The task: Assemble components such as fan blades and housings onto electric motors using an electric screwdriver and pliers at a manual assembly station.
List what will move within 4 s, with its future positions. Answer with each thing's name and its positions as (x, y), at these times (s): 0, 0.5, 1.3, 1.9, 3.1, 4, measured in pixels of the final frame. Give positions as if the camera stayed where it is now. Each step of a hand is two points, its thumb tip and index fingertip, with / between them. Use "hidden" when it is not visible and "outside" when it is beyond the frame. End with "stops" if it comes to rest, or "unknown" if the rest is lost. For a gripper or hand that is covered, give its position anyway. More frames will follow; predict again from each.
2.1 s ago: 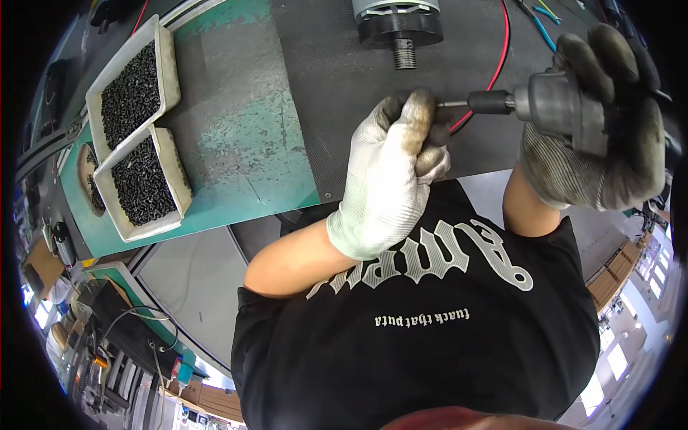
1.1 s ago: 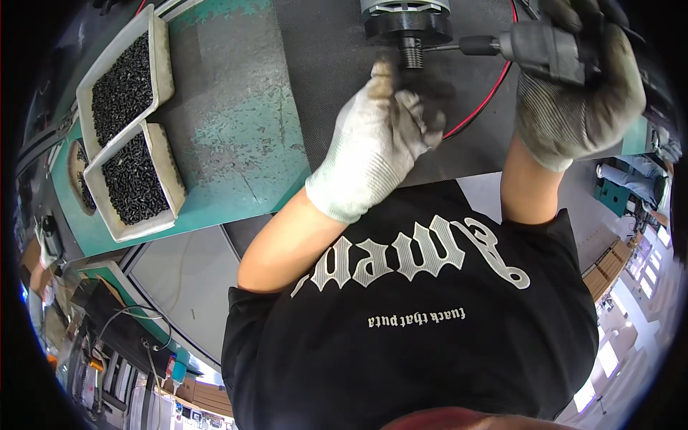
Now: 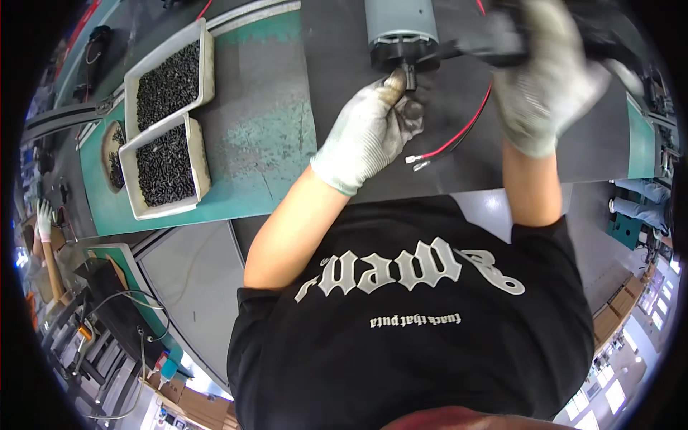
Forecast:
blue-handled pliers: (527, 39) (527, 39) (555, 40) (560, 46) (567, 53) (515, 31)
grey electric motor with black fan: (400, 19) outside stops
left hand: (408, 66)/(429, 82) (363, 120)/(352, 115) (110, 146)/(106, 148) (112, 144)/(106, 146) (103, 159)/(102, 155) (315, 5)/outside
right hand: outside (571, 48)/(583, 30) (558, 56)/(565, 50) (558, 56)/(562, 51) (564, 54)/(568, 53) (524, 63)/outside

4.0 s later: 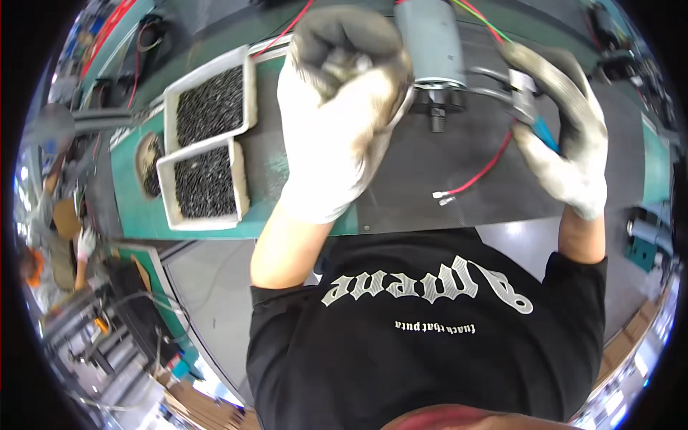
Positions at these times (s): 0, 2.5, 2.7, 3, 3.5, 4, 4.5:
blue-handled pliers: (527, 105) (604, 122) (590, 74) (563, 73) (543, 74) stops
grey electric motor with black fan: (430, 45) (513, 106) (483, 98) (484, 144) (503, 71) outside outside
small black retaining ring: hidden (549, 93) (514, 76) hidden hidden hidden hidden
left hand: (374, 77)/(362, 39) (535, 191)/(563, 80) (458, 165)/(438, 50) (517, 222)/(535, 108) (520, 192)/(528, 88) (338, 215)/(341, 198) (321, 233)/(330, 221)
right hand: (537, 114)/(525, 50) (489, 56)/outside (523, 57)/(496, 2) (559, 82)/(566, 55) (486, 98)/(487, 63) outside outside

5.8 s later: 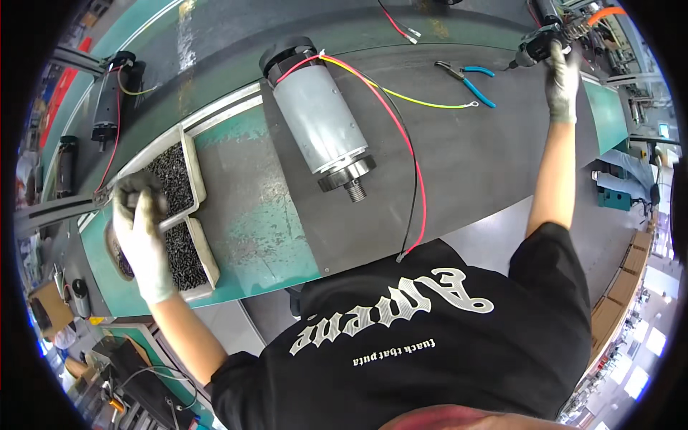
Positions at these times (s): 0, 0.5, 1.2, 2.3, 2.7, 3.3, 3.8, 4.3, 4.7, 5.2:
grey power screwdriver: (541, 45) (535, 92) (458, 173) (429, 150) (414, 167) (471, 116) (488, 123) (502, 118) (498, 116) (512, 145)
grey electric motor with black fan: (317, 113) (317, 113) (317, 113) (333, 146) (341, 142) (333, 110) (302, 131) stops
small black screw: hidden (346, 148) (380, 216) (358, 188) hidden hidden hidden hidden hidden hidden
left hand: (145, 191)/(148, 181) (326, 152)/(348, 142) (376, 201)/(392, 220) (353, 188)/(356, 183) (362, 188)/(372, 178) (384, 183)/(376, 188) (153, 241)/(148, 243) (158, 238)/(150, 239) (153, 244)/(146, 243) (288, 234)/(309, 198)
right hand: (554, 43)/(567, 35) (513, 66)/(478, 19) (538, 135)/(469, 94) (465, 130)/(406, 91) (439, 142)/(411, 99) (504, 90)/(481, 58) (528, 90)/(527, 75) (530, 93)/(516, 74) (517, 89)/(510, 68) (573, 161)/(558, 99)

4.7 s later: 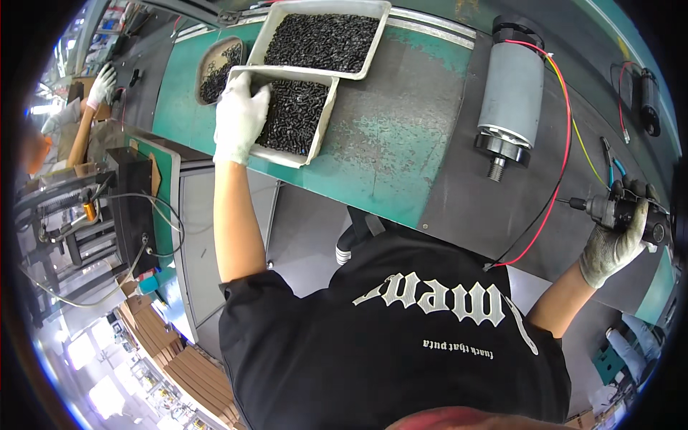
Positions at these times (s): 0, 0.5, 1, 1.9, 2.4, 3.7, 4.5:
grey power screwdriver: (618, 213) (635, 238) (581, 218) (601, 213) (590, 195) (652, 224) hidden
grey electric motor with black fan: (512, 91) (512, 91) (512, 91) (512, 91) (529, 133) (537, 114) (537, 114)
small black screw: hidden hidden hidden (515, 190) (526, 172) hidden hidden
left hand: (261, 86)/(252, 82) (469, 166)/(496, 153) (537, 258)/(529, 258) (490, 162)/(505, 175) (518, 186)/(511, 186) (494, 159)/(519, 181) (215, 58)/(209, 57)
right hand: (641, 206)/(645, 187) (656, 276)/(670, 232) (631, 242)/(638, 166) (646, 226)/(634, 154) (638, 214)/(621, 143) (657, 204)/(671, 214) (621, 188)/(630, 183)

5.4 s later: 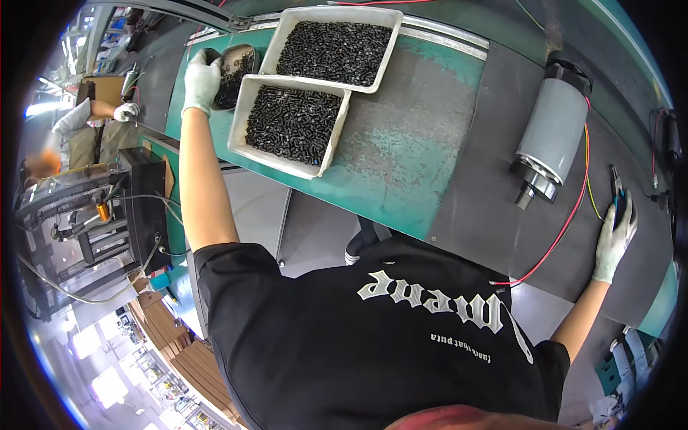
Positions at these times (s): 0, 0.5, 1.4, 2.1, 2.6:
blue-handled pliers: (618, 193) (642, 225) (631, 226) (638, 170) (647, 273)
left hand: (219, 60)/(215, 56) (314, 46)/(319, 36) (599, 165)/(609, 131) (611, 110)/(584, 88) (614, 205)/(615, 88)
right hand: (617, 208)/(630, 194) (626, 224)/(635, 208) (623, 249)/(655, 191) (622, 171)/(636, 138) (633, 279)/(642, 219)

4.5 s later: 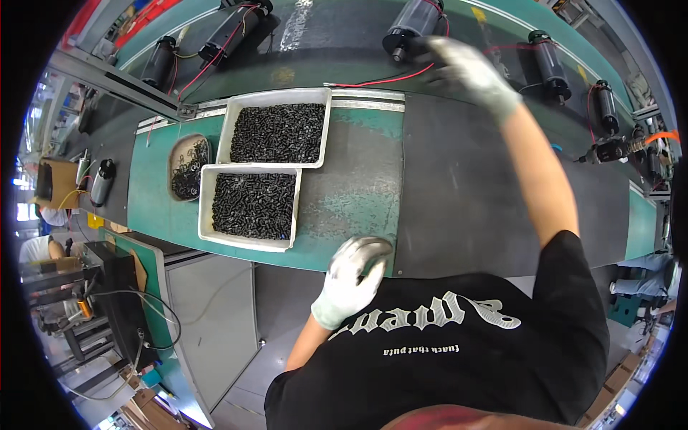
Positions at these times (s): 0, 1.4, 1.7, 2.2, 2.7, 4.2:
grey power screwdriver: (613, 150) (613, 150) (604, 143) (591, 194) hidden (534, 195)
grey electric motor with black fan: (415, 24) (415, 24) (415, 24) (415, 24) (415, 24) (477, 162)
small black screw: hidden hidden hidden (493, 171) (498, 189) hidden
left hand: (387, 265)/(389, 251) (258, 123)/(250, 107) (289, 128)/(288, 120) (481, 173)/(497, 168) (486, 192)/(497, 191) (481, 198)/(481, 196)
right hand: (439, 44)/(428, 44) (609, 173)/(613, 167) (597, 145)/(595, 133) (634, 186)/(640, 173) unknown

